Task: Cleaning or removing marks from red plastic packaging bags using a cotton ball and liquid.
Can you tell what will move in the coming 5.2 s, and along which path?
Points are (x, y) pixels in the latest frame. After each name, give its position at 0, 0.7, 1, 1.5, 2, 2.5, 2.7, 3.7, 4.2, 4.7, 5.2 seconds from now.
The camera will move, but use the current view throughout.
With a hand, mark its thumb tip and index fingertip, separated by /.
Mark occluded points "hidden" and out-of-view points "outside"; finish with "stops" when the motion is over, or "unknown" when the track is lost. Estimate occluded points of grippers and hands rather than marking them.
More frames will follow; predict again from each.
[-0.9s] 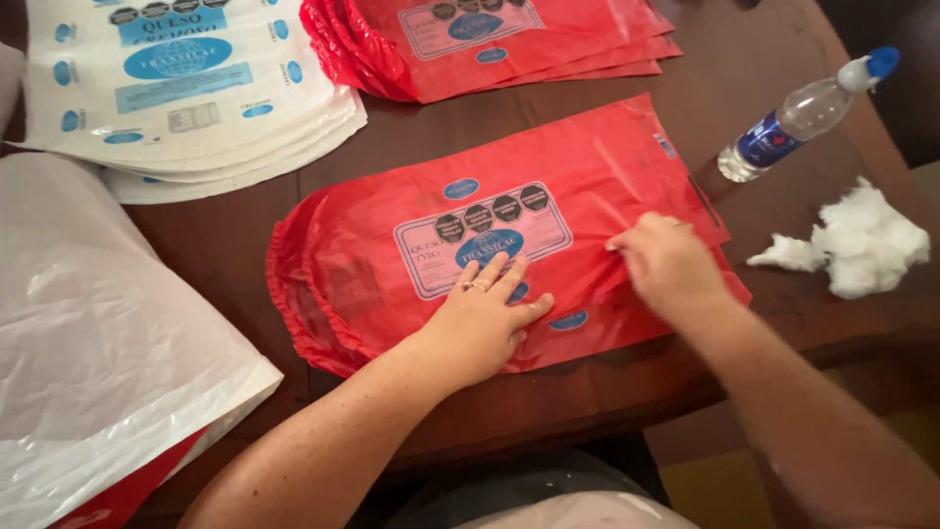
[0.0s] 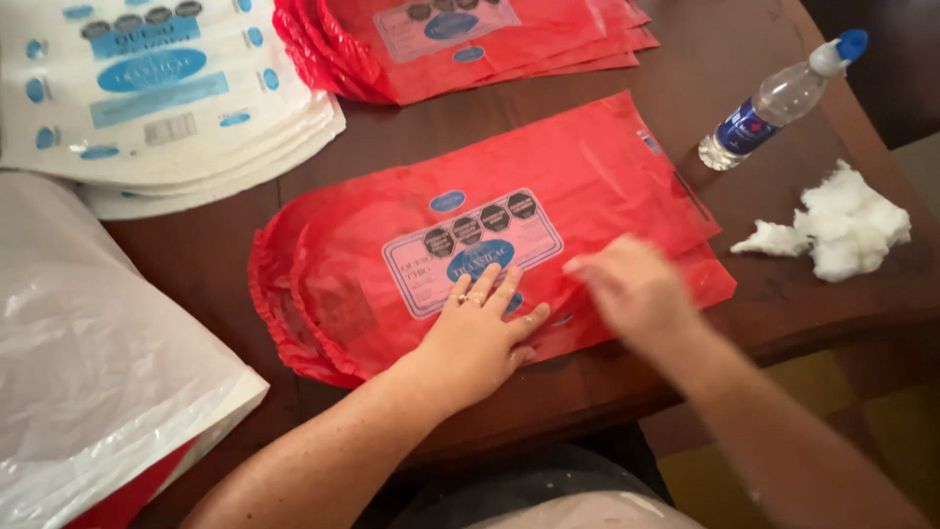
red plastic cheese bag: (499, 235) (502, 235) (496, 237) (512, 232) (524, 224) (550, 236) (537, 245) (561, 49) (535, 178) (521, 188) (539, 66)
small cotton wad: (570, 267) (528, 290) (654, 224) (612, 261) (632, 259) (660, 153) (618, 176) (742, 103) (644, 212) (595, 219) outside
left hand: (530, 354)/(545, 311) (531, 360)/(546, 314) (530, 356)/(546, 310) (491, 361)/(496, 300) (505, 289)/(496, 292) (440, 405)/(454, 326) (429, 370)/(442, 357) (413, 213)/(430, 198) (415, 283)/(405, 282) (398, 274)/(398, 243) (349, 140)/(363, 138)
right hand: (577, 269)/(574, 262) (543, 288)/(539, 282) (657, 232)/(657, 226) (616, 265)/(610, 258) (645, 263)/(634, 256) (670, 158)/(665, 148) (633, 174)/(620, 171) (762, 99)/(763, 91) (655, 212)/(650, 205) (599, 215)/(589, 208) outside

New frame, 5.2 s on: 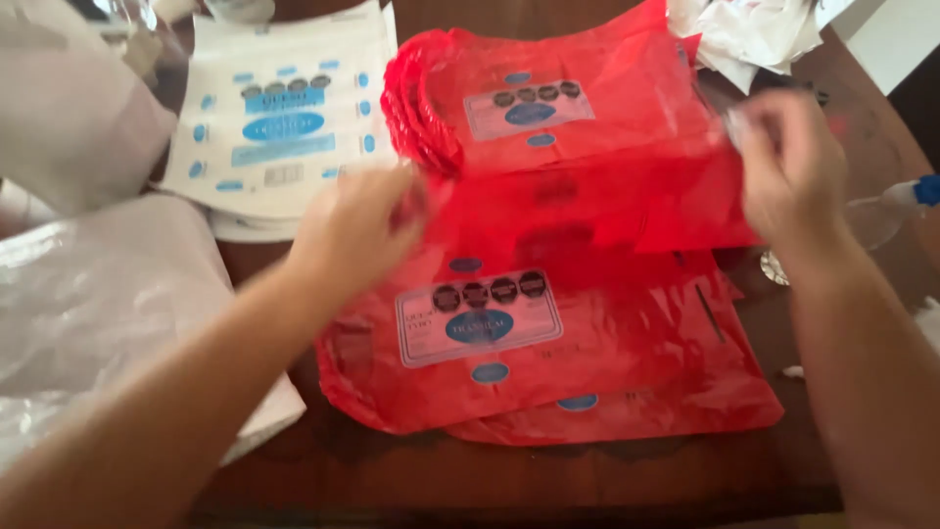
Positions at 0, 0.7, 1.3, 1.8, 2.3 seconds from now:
red plastic cheese bag: (573, 184) (554, 100) (542, 136) stops
small cotton wad: (733, 125) (660, 106) (651, 287) (572, 355) (560, 356)
left hand: (408, 220)/(420, 219) (442, 147)/(442, 146) (515, 390)/(538, 346) (548, 451)/(558, 383) (524, 460)/(549, 384)
right hand: (751, 125)/(743, 119) (671, 100)/(669, 95) (659, 291)/(653, 274) (577, 356)/(571, 347) (575, 365)/(561, 352)

